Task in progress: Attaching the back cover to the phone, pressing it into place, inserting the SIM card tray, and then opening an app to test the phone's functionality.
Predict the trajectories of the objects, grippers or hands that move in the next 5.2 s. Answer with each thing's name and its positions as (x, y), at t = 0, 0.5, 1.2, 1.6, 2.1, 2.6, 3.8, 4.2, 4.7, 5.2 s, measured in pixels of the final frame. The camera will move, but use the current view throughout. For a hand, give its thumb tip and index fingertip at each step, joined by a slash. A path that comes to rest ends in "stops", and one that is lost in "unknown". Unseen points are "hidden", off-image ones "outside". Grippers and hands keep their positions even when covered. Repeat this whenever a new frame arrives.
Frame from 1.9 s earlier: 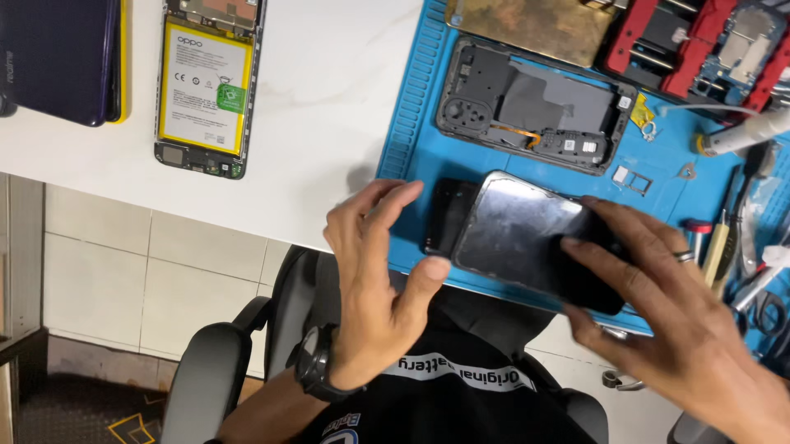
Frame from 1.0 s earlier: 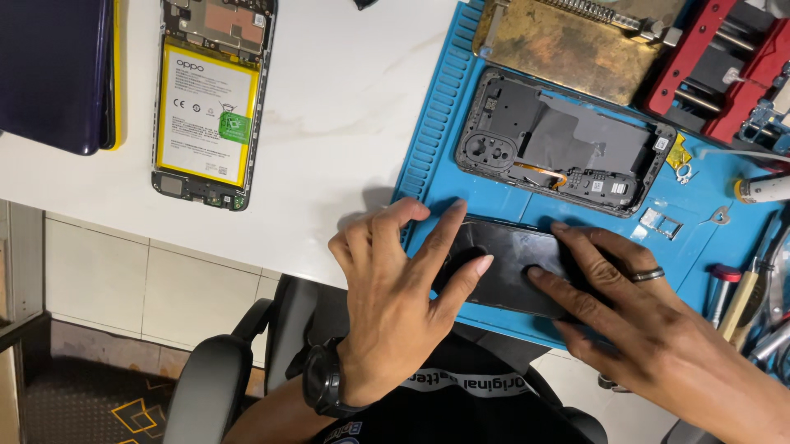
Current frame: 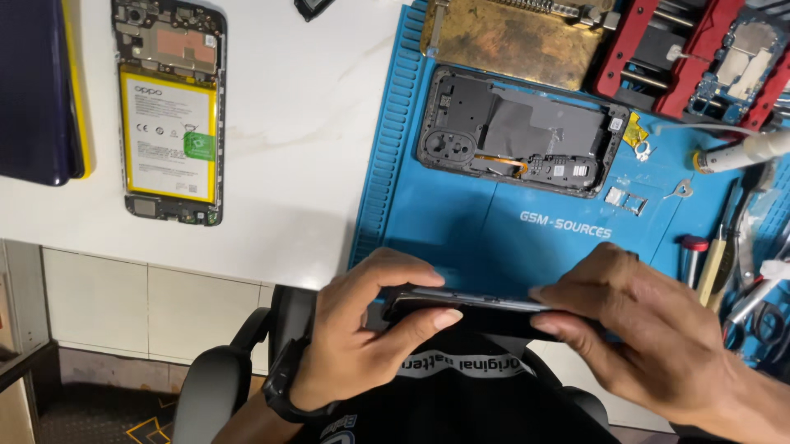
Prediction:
black smartphone: (481, 313) outside outside outside (389, 417) outside outside outside (346, 379) (344, 410)
left hand: (452, 319)/(437, 287) outside outside outside outside/(410, 397) outside outside outside (199, 348)/(410, 339) (213, 397)/(422, 335)
right hand: (545, 336)/(537, 294) outside outside outside outside/(503, 434) outside outside outside outside/(423, 440) outside/(429, 421)

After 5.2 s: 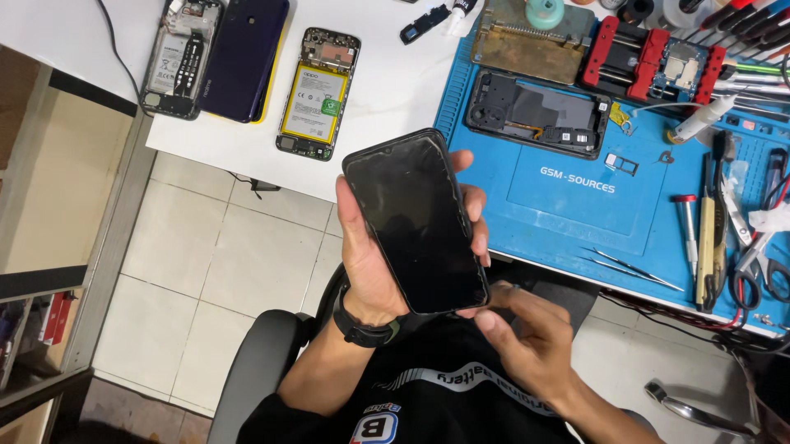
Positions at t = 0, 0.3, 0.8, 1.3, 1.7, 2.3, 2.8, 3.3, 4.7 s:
black smartphone: (415, 222) (437, 229) (485, 261) (477, 257) (467, 251) (473, 247) (476, 247) (469, 247) (472, 254)
left hand: (340, 193)/(469, 168) (373, 190)/(490, 179) (429, 212)/(539, 221) (417, 216)/(529, 205) (394, 215)/(523, 218) (410, 211)/(529, 209) (414, 216)/(535, 218) (404, 213)/(529, 185) (407, 223)/(529, 194)
right hand: (481, 320)/(466, 315) (516, 364)/(529, 313) (566, 318)/(588, 197) (597, 318)/(604, 272) (602, 307)/(608, 268) (595, 315)/(603, 277) (629, 300)/(650, 261) (624, 295)/(645, 260) (625, 308)/(644, 270)

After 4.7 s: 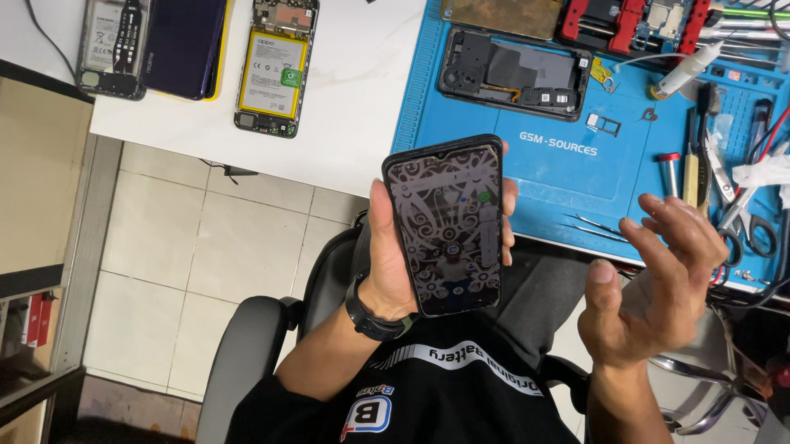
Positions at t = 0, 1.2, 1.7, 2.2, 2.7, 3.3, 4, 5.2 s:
black smartphone: (447, 227) (466, 234) (445, 229) (435, 230) (454, 227) (461, 227) (489, 221) (463, 157)
left hand: (375, 198)/(505, 160) (403, 204)/(529, 197) (375, 202)/(496, 174) (358, 203)/(480, 179) (387, 194)/(505, 179) (394, 194)/(510, 177) (425, 178)/(541, 187) (409, 89)/(546, 98)
right hand: (606, 274)/(625, 234) (630, 268)/(649, 235) (606, 263)/(624, 227) (593, 255)/(610, 221) (529, 303)/(542, 256) (493, 339)/(491, 291) (518, 348)/(523, 291) (605, 246)/(616, 240)

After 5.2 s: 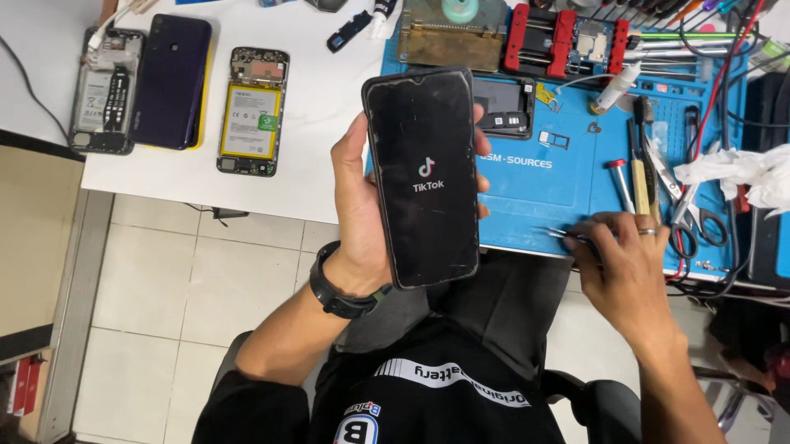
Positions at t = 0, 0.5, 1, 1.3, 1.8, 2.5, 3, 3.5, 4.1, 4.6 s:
black smartphone: (423, 178) (443, 209) (433, 204) (439, 194) (428, 198) stops
SIM card tray: (558, 141) (558, 141) hidden hidden hidden (545, 140) (579, 130) (590, 222) (532, 282) (501, 317)
small white SIM card: (544, 137) (544, 137) (544, 137) (544, 137) hidden hidden hidden (568, 225) (516, 288) hidden
curved metal tweezers: (578, 238) (584, 228) (592, 216) stops
left hand: (362, 123)/(482, 120) (426, 174)/(449, 173) (447, 191)/(415, 157) (447, 181)/(433, 150) (519, 130)/(529, 142) (519, 144)/(527, 109) (528, 141)/(541, 105) (562, 241)/(566, 232) (516, 295)/(518, 288) (484, 331)/(488, 330)
right hand: (573, 248)/(582, 241) (557, 156)/(559, 123) (555, 160)/(554, 144) (558, 149)/(552, 135) (562, 151)/(553, 146) (540, 148)/(538, 140) (582, 137)/(577, 139) (582, 231)/(580, 236) (536, 297)/(552, 272) (490, 336)/(503, 307)

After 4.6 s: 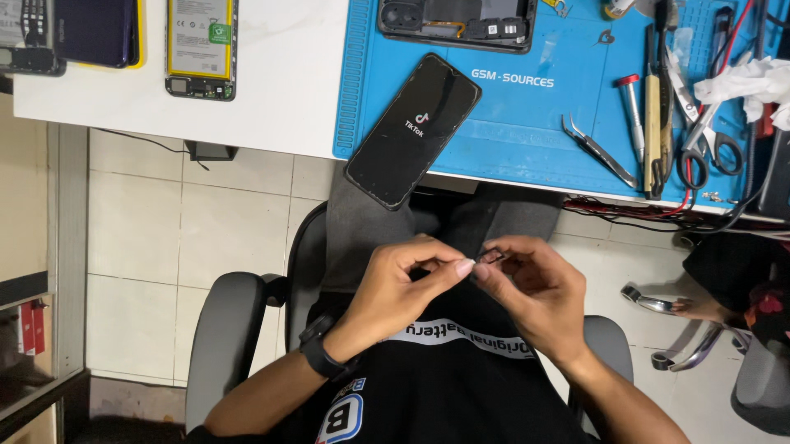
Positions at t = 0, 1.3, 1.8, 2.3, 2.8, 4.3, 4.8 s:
black smartphone: (413, 131) (413, 131) (413, 131) (413, 131) (413, 131) (417, 125) (446, 186)
SIM card tray: (489, 258) hidden hidden hidden hidden (530, 213) (523, 131)
small white SIM card: hidden hidden hidden hidden hidden (519, 222) (516, 143)
left hand: (470, 273)/(475, 272) (350, 285)/(338, 281) (358, 289)/(338, 268) (359, 289)/(336, 278) (358, 287)/(333, 280) (411, 201)/(377, 96) (389, 193)/(425, 159)
right hand: (478, 279)/(493, 249) (356, 279)/(344, 270) (363, 287)/(349, 271) (363, 285)/(351, 269) (358, 282)/(352, 277) (528, 240)/(542, 198) (526, 155)/(526, 103)

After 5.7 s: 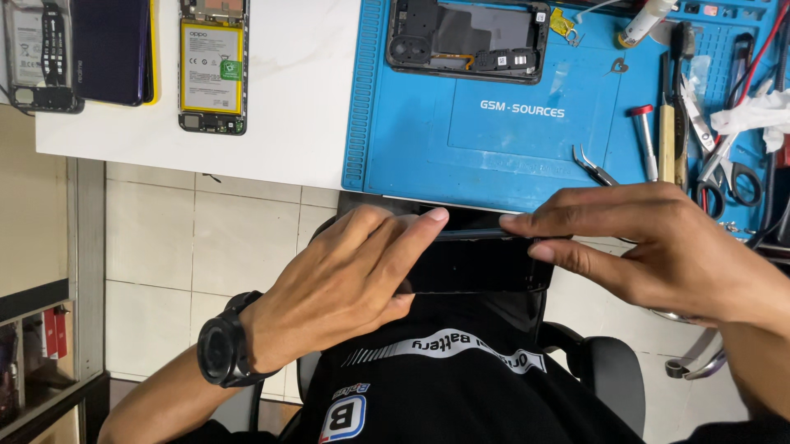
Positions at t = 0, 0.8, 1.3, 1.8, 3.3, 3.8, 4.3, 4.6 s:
black smartphone: (457, 261) (457, 98) (495, 108) (495, 119) (484, 118) (487, 120) (475, 114) (466, 127)
curved metal tweezers: (600, 174) (599, 173) (624, 166) (655, 158) (655, 158) (655, 158) (655, 158) hidden
left hand: (401, 294)/(438, 220) (388, 80)/(522, 87) (449, 94)/(543, 98) (445, 97)/(533, 108) (423, 101)/(483, 91) (424, 107)/(475, 95) (418, 98)/(494, 84) (394, 112)/(492, 96)
right hand: (545, 270)/(506, 232) (584, 183)/(594, 151) (587, 194)/(609, 157) (521, 178)/(491, 144) (483, 179)/(500, 126) (447, 146)/(468, 63) (486, 209)/(472, 169) (556, 156)/(591, 72)

